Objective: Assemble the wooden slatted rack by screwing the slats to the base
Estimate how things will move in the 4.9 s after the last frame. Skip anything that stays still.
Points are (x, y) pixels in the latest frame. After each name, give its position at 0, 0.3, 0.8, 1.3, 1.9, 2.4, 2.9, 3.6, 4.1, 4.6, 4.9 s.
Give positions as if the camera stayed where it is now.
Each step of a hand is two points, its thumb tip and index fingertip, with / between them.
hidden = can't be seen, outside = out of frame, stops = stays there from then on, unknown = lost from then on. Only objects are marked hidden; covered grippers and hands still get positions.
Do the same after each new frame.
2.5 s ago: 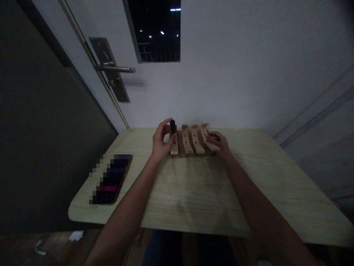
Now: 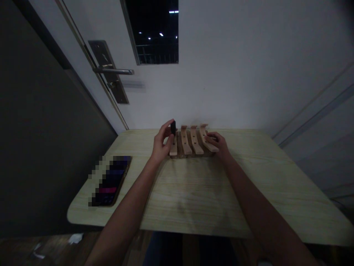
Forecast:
black-handled screwdriver: (173, 130) (172, 131) (173, 130) (172, 129) (172, 129) (171, 131) (170, 130) (173, 130) (172, 130) (163, 124) (164, 133)
left hand: (176, 136)/(173, 121) (178, 137)/(172, 121) (176, 136)/(173, 121) (176, 136)/(170, 120) (175, 136)/(168, 119) (177, 136)/(170, 122) (175, 135)/(171, 121) (176, 136)/(173, 122) (176, 136)/(168, 120) (166, 128)/(162, 120) (165, 133)/(162, 126)

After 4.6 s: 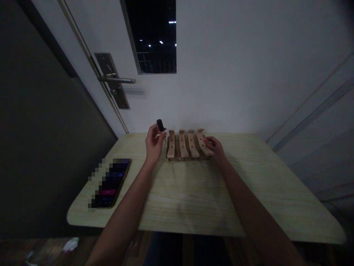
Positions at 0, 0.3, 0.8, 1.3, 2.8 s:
black-handled screwdriver: (161, 129) (162, 137) (163, 143) (165, 140) hidden
left hand: (165, 132)/(161, 125) (163, 137)/(161, 130) (162, 145)/(164, 144) (172, 141)/(170, 143) (176, 143)/(167, 134)
right hand: (203, 139)/(204, 141) (203, 140)/(204, 141) (204, 141)/(205, 141) (204, 141)/(202, 137) (190, 150)/(192, 146)

